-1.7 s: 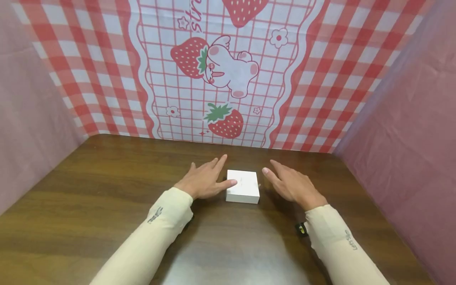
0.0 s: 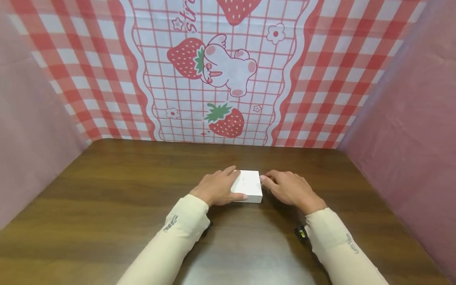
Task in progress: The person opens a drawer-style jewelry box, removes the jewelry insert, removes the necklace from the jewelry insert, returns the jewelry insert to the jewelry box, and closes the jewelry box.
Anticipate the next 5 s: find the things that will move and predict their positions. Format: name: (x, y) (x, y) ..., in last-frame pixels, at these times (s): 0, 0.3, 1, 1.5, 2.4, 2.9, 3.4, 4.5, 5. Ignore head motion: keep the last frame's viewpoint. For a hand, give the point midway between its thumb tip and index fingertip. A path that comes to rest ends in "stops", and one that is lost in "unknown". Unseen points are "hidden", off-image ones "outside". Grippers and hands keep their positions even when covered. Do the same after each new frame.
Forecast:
right hand: (266, 178) (268, 179) (263, 184) (263, 184) (265, 185) stops

